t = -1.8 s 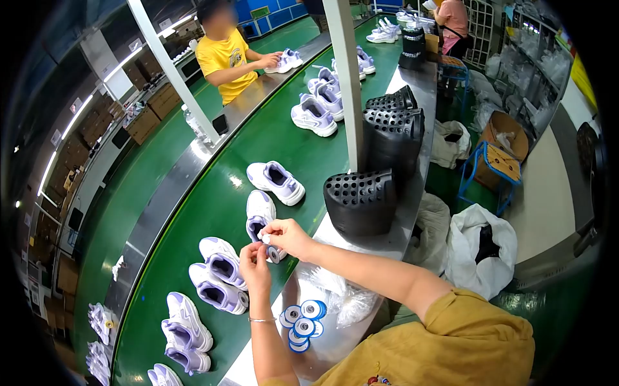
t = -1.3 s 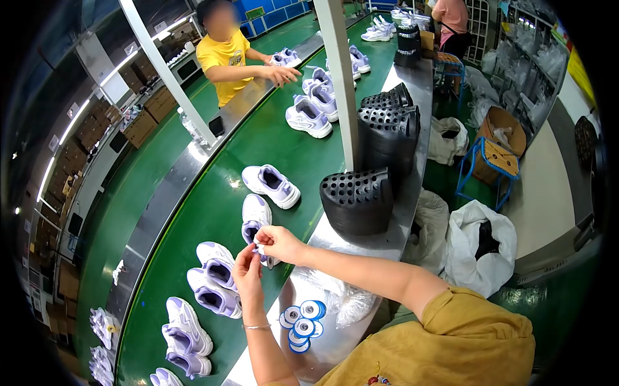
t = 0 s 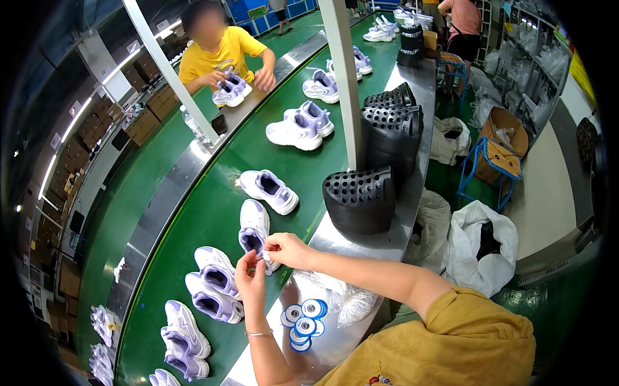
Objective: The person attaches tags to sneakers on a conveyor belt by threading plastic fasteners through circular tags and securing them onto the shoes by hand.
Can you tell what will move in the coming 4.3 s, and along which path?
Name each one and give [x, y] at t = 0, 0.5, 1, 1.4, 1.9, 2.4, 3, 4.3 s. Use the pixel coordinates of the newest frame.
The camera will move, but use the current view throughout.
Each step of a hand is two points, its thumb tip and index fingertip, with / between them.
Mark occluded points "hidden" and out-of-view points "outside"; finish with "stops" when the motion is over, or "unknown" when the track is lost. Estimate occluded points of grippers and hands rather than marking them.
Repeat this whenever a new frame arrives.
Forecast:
left hand: [264, 262]/[255, 252] [265, 253]/[256, 250] [278, 242]/[264, 231] [299, 279]/[292, 271] [326, 286]/[317, 277] [323, 281]/[318, 274] [326, 278]/[320, 274] [328, 276]/[326, 278]
right hand: [267, 255]/[269, 254] [299, 268]/[298, 264] [329, 274]/[328, 270] [325, 273]/[326, 268] [326, 273]/[322, 269] [326, 272]/[320, 267] [328, 270]/[321, 267] [327, 261]/[322, 254]

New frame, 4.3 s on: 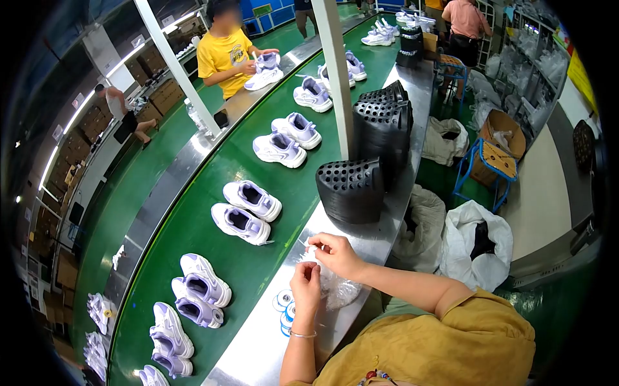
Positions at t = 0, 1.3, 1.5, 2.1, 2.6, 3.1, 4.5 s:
round blue and white tag: hidden hidden hidden [287, 284] [296, 277] [305, 269] [315, 246]
bag of white plastic fasteners: [336, 286] [339, 272] [339, 279] [345, 255] stops
left hand: [316, 266]/[315, 268] [306, 263]/[296, 257] [289, 265]/[289, 261] [264, 276]/[267, 276] [314, 278]/[302, 269] [309, 268]/[305, 270] [314, 246]/[314, 243]
right hand: [315, 250]/[310, 242] [314, 242]/[307, 237] [310, 260]/[300, 253] [318, 239]/[311, 235] [317, 246]/[314, 245] [318, 245]/[317, 244] [323, 244]/[325, 241]

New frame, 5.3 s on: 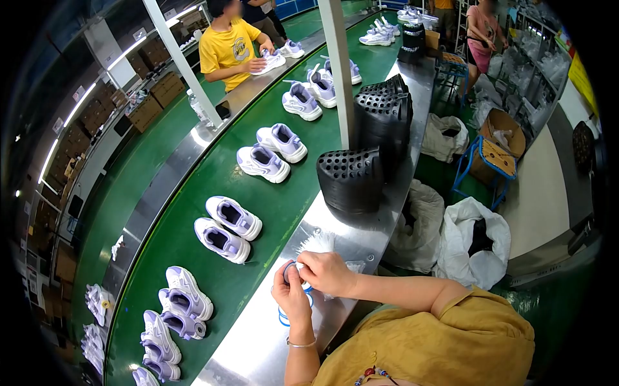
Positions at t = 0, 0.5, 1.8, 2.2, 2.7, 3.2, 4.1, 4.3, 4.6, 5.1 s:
white and lavender sneaker: [263, 163] [263, 163] [263, 163] [263, 163] [263, 163] [263, 163] [264, 167] [267, 175] stops
round blue and white tag: [292, 272] [294, 268] [305, 262] [305, 251] [305, 249] [313, 223] [314, 213] [306, 207] [290, 199] hidden
left hand: [291, 267]/[293, 262] [295, 264]/[296, 261] [292, 255]/[296, 256] [294, 253]/[292, 250] [284, 243]/[285, 246] [280, 194]/[277, 193] [273, 175]/[268, 173] [271, 191]/[264, 189] [271, 191]/[266, 196] [267, 194]/[270, 197]
right hand: [302, 267]/[303, 263] [304, 264]/[306, 259] [308, 257]/[304, 251] [305, 253]/[298, 244] [304, 243]/[296, 238] [310, 216]/[310, 217] [312, 208]/[313, 208] [303, 201]/[303, 202] [287, 194]/[287, 195] [285, 192]/[286, 193]

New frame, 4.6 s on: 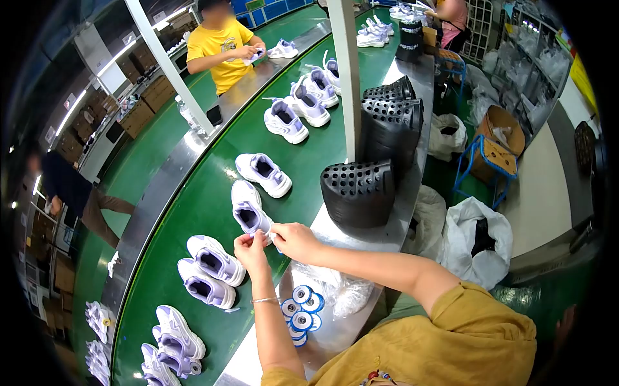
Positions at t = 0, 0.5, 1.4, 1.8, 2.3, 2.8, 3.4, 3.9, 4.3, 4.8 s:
round blue and white tag: [279, 245] hidden hidden hidden [262, 237] [263, 231] [271, 232] hidden hidden hidden
left hand: [257, 230]/[252, 234] [253, 233]/[257, 235] [253, 236]/[255, 238] [252, 237]/[253, 240] [236, 238]/[237, 241] [246, 232]/[241, 229] [257, 232]/[258, 232] [254, 237]/[253, 232] [258, 237]/[252, 230] [260, 238]/[251, 230]
right hand: [276, 236]/[276, 236] [274, 231]/[275, 231] [272, 236]/[272, 235] [265, 239]/[265, 235] [267, 234]/[265, 228] [270, 227]/[268, 225] [265, 228]/[261, 224] [259, 228]/[253, 221] [261, 231]/[256, 225] [265, 235]/[265, 233]

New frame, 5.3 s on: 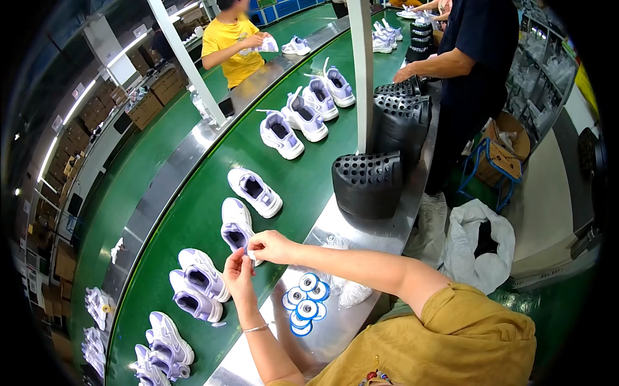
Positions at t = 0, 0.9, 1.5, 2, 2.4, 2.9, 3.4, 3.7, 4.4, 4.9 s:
white and lavender sneaker: [238, 227] [243, 218] [242, 209] stops
round blue and white tag: hidden hidden hidden [319, 263] [319, 263] [319, 263] [319, 263] [319, 263] [329, 250] [328, 253]
bag of white plastic fasteners: [349, 287] [349, 287] [348, 278] [352, 268] [356, 267] [363, 261] [371, 259] [379, 239] stops
left hand: [247, 256]/[243, 251] [254, 230]/[243, 226] [274, 241]/[256, 234] [349, 265]/[343, 256] [352, 263]/[347, 251] [357, 259]/[352, 249] [359, 259]/[358, 250] [319, 270]/[311, 260] [332, 253]/[320, 250] [328, 251]/[318, 246]
right hand: [252, 254]/[253, 252] [301, 246]/[298, 243] [333, 246]/[332, 243] [335, 237]/[329, 231] [337, 237]/[329, 232] [338, 231]/[329, 225] [340, 222]/[333, 215] [349, 222]/[341, 217] [352, 227]/[340, 223] [355, 222]/[344, 218]

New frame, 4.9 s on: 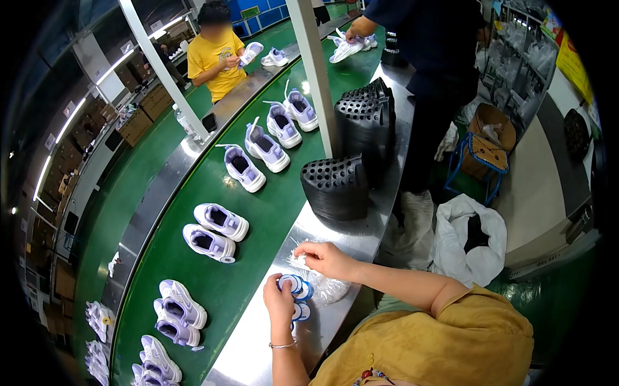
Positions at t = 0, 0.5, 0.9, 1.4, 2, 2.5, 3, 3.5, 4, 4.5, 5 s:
round blue and white tag: [288, 284] [288, 285] [290, 281] [292, 279] [287, 268] [284, 264] [290, 259] [296, 254] [302, 261] [303, 264] [302, 267]
left hand: [289, 282]/[280, 277] [288, 283]/[282, 280] [291, 278]/[289, 276] [286, 275]/[287, 278] [294, 273]/[290, 272] [285, 272]/[287, 273] [290, 269]/[293, 267] [294, 266]/[297, 263] [294, 265]/[296, 268] stops
right hand: [307, 260]/[296, 256] [305, 266]/[299, 259] [298, 274]/[293, 269] [301, 276]/[299, 274] [301, 270]/[299, 269] [302, 267]/[301, 266] [303, 264]/[301, 260] [306, 262]/[303, 258] [306, 262]/[299, 257] [308, 265]/[303, 261] [309, 267]/[304, 265]

